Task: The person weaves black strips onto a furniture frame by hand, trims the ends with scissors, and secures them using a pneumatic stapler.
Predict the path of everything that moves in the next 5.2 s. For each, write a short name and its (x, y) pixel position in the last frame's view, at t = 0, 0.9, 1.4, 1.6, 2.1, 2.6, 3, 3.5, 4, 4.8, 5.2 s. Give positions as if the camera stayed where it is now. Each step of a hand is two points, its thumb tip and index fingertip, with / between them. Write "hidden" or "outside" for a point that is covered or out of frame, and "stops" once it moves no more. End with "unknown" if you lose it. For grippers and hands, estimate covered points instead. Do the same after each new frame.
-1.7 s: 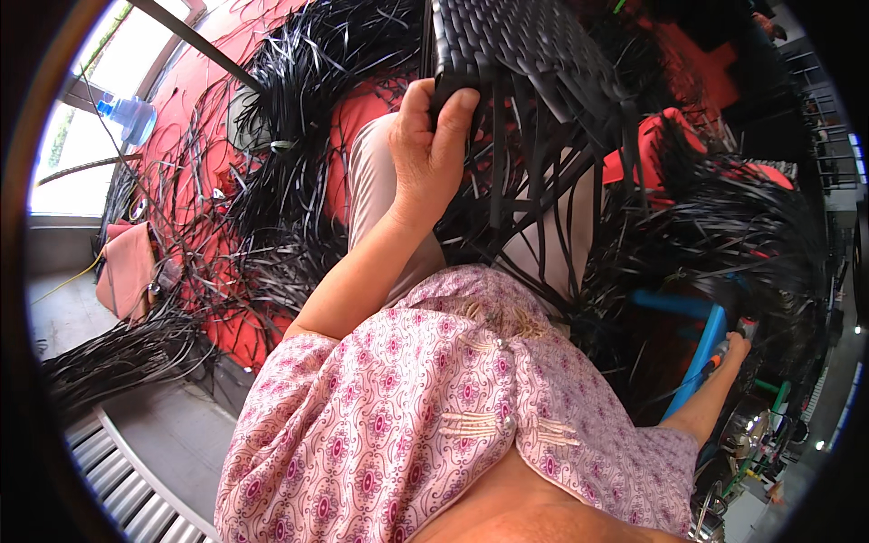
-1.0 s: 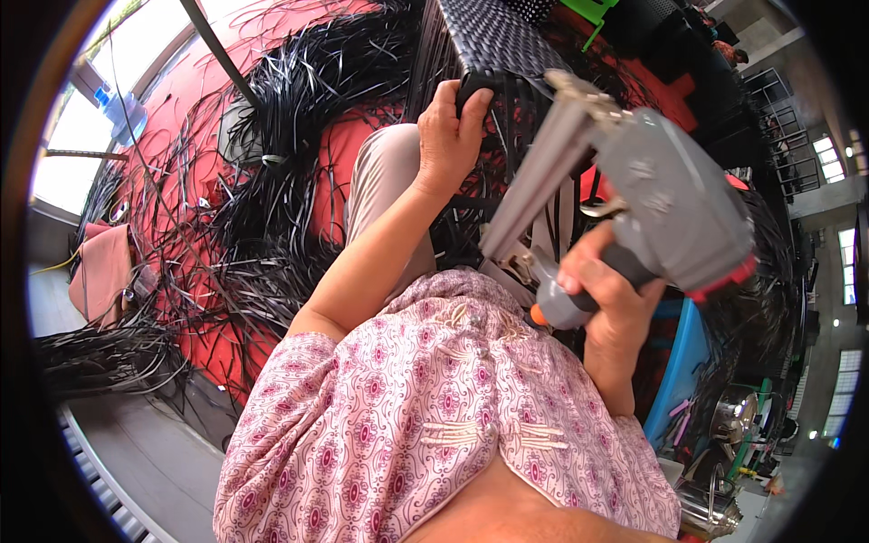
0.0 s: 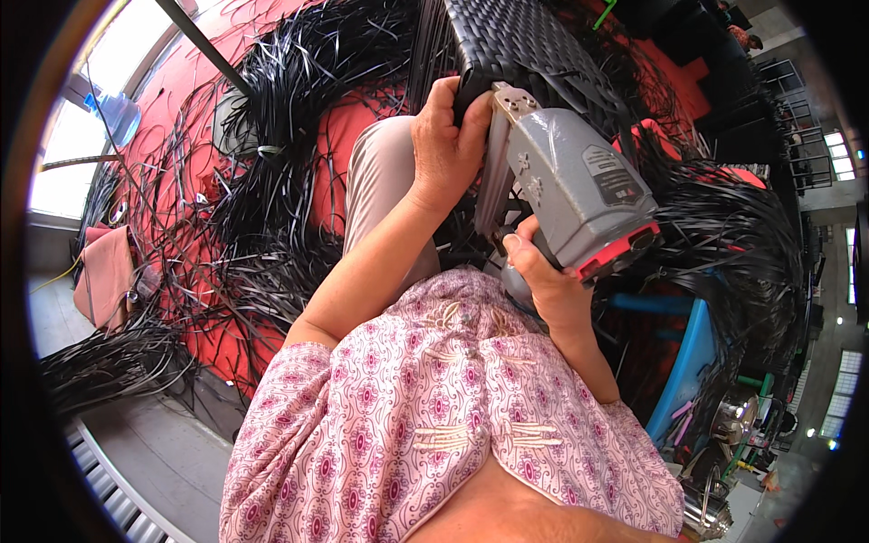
gray pneumatic stapler: (563, 187) (549, 193) (549, 190) (586, 238) (628, 262) (618, 256) (611, 254) (593, 236) (584, 200) (574, 204) (572, 205)
black woven furniture frame: (523, 57) (518, 59) (519, 56) (527, 60) (533, 70) (555, 65) (554, 52) (542, 74) (523, 73) stops
left hand: (489, 98)/(470, 90) (478, 101)/(470, 92) (480, 101)/(470, 94) (484, 98)/(470, 95) (513, 151)/(491, 150) (522, 58)/(526, 103) (527, 58)/(519, 84) (510, 99)/(519, 126) (496, 116)/(514, 118) (491, 116)/(516, 111) (490, 115)/(514, 110)
right hand: (512, 237)/(525, 245) (486, 243)/(501, 239) (492, 246)/(506, 242) (513, 272)/(526, 273) (555, 294)/(582, 245) (557, 283)/(567, 277) (551, 295)/(560, 294) (532, 280)/(540, 277) (544, 247)/(556, 253) (516, 251)/(526, 235) (510, 258)/(525, 238)

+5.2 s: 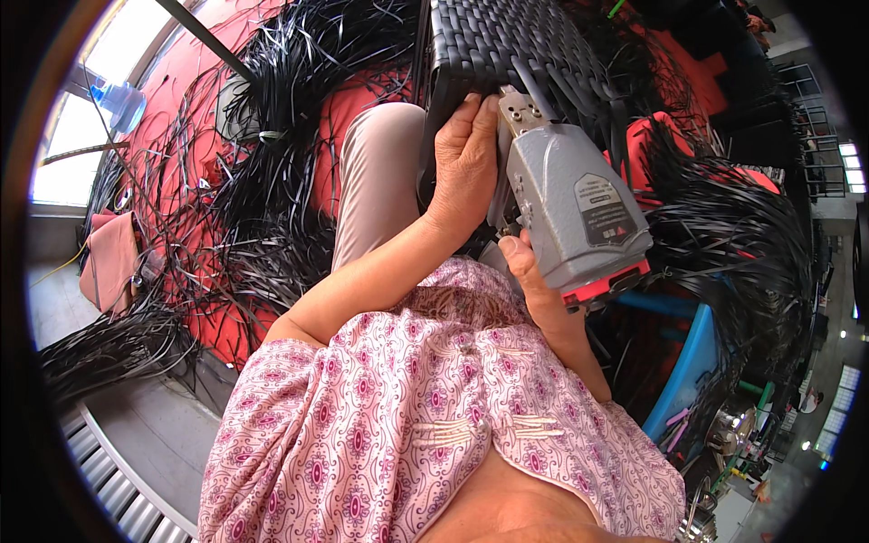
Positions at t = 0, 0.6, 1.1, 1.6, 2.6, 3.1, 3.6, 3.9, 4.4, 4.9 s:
gray pneumatic stapler: (566, 204) hidden hidden hidden (646, 263) (703, 272) (705, 214) (693, 204) (678, 244) (595, 248)
left hand: (480, 104)/(507, 97) (479, 110)/(504, 102) (485, 111)/(505, 97) (481, 110)/(504, 103) (499, 192)/(481, 153) (661, 218)/(646, 272) (693, 255)/(681, 280) (679, 251)/(670, 253) (703, 208)/(690, 226) (628, 198)/(627, 220)

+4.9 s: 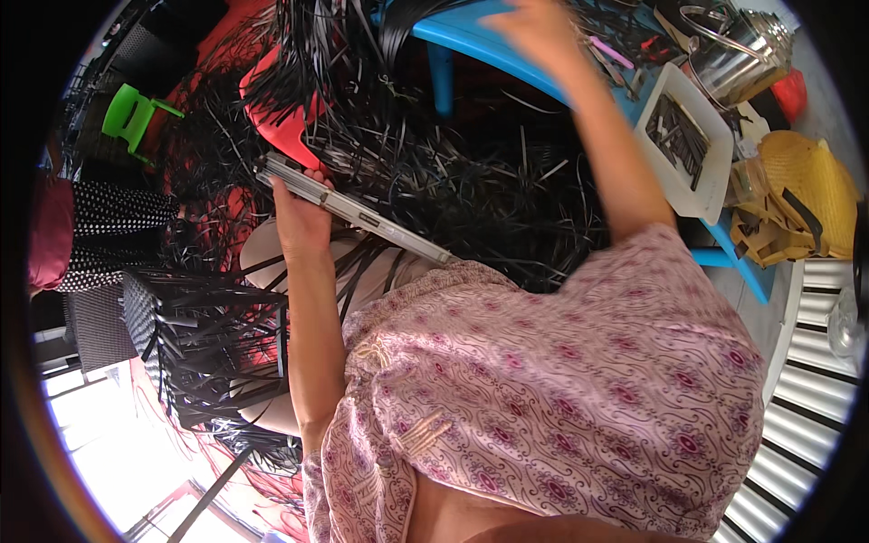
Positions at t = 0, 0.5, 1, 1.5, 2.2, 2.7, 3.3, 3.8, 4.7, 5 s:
gray pneumatic stapler: (333, 201) (348, 211) (347, 207) (344, 211) (343, 205) (343, 204) (345, 206) (339, 195) (331, 195) (332, 193)
white plastic tub of staples: (682, 138) (684, 135) (539, 13) (506, 14) stops
strip of staples: hidden hidden hidden hidden hidden outside outside outside (308, 180) hidden
left hand: (273, 177)/(301, 167) (290, 191)/(314, 185) (289, 194)/(315, 186) (287, 195)/(316, 185) (288, 192)/(318, 181) (286, 191)/(317, 180) (288, 191)/(320, 182) (279, 193)/(310, 170) (278, 191)/(305, 163) (282, 191)/(309, 162)
right hand: (492, 25)/(508, 7) (669, 67)/(675, 68) outside outside (513, 5)/(523, 0) outside outside outside (306, 179)/(304, 169) (317, 183)/(310, 172)

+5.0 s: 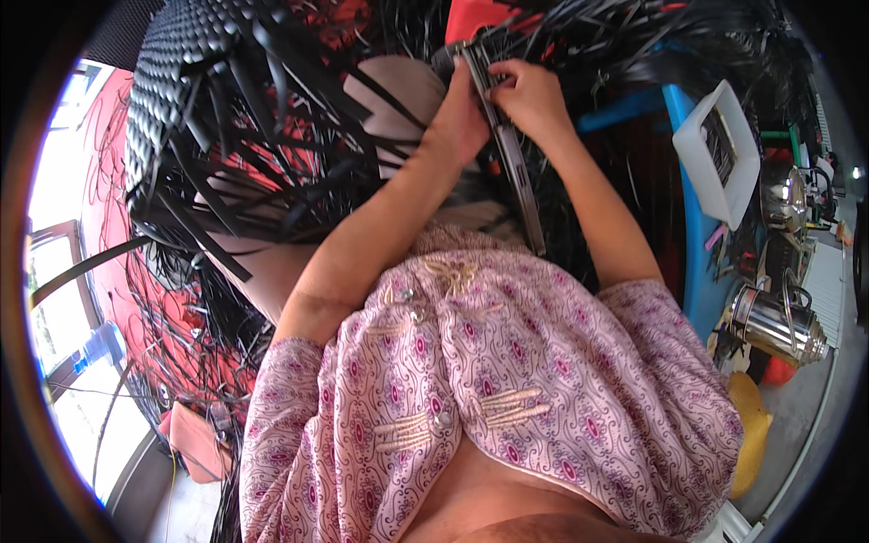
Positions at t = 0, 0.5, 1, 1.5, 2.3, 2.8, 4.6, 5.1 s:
gray pneumatic stapler: (492, 109) (475, 117) (477, 129) (480, 131) (481, 132) (477, 127) (491, 112) (489, 109)
strip of staples: hidden hidden hidden hidden hidden (719, 128) hidden (472, 70)
left hand: (454, 59)/(499, 64) (427, 58)/(479, 67) (435, 59)/(476, 84) (440, 61)/(476, 88) (444, 65)/(477, 90) (443, 65)/(474, 90) (439, 58)/(495, 77) (443, 57)/(506, 57)
right hand: (494, 90)/(494, 73) (528, 89)/(534, 83) (755, 162)/(752, 161) (718, 152)/(723, 156) (699, 140)/(699, 131) (716, 129)/(714, 126) (534, 48)/(526, 37) (474, 61)/(482, 44)

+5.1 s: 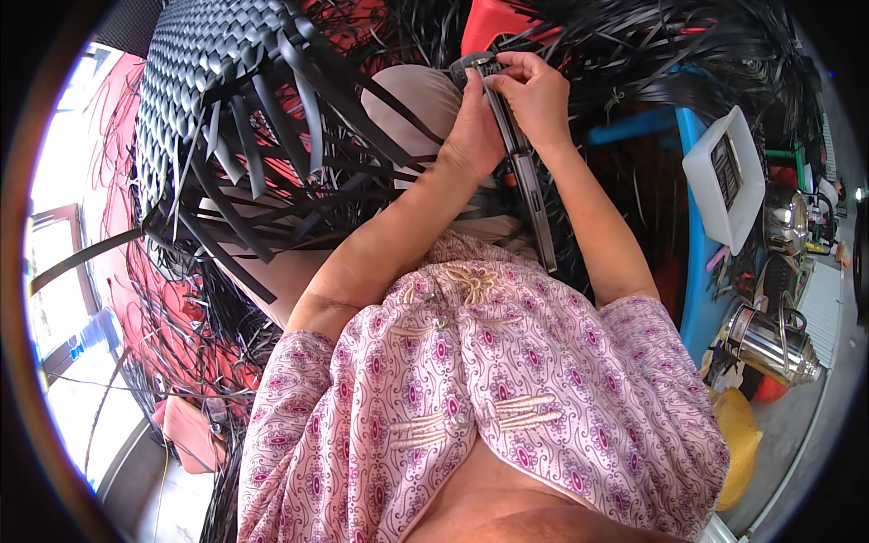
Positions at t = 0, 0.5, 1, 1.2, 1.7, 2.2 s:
gray pneumatic stapler: (506, 125) (507, 121) (507, 123) (507, 117) (554, 93) (654, 144)
left hand: (464, 70)/(525, 73) (467, 70)/(526, 74) (459, 73)/(521, 86) (462, 67)/(529, 80) (466, 1)/(573, 37) outside/(695, 51)
right hand: (494, 76)/(503, 59) (495, 71)/(505, 58) (503, 71)/(506, 48) (533, 133)/(536, 67) (547, 169)/(590, 34) (601, 225)/outside

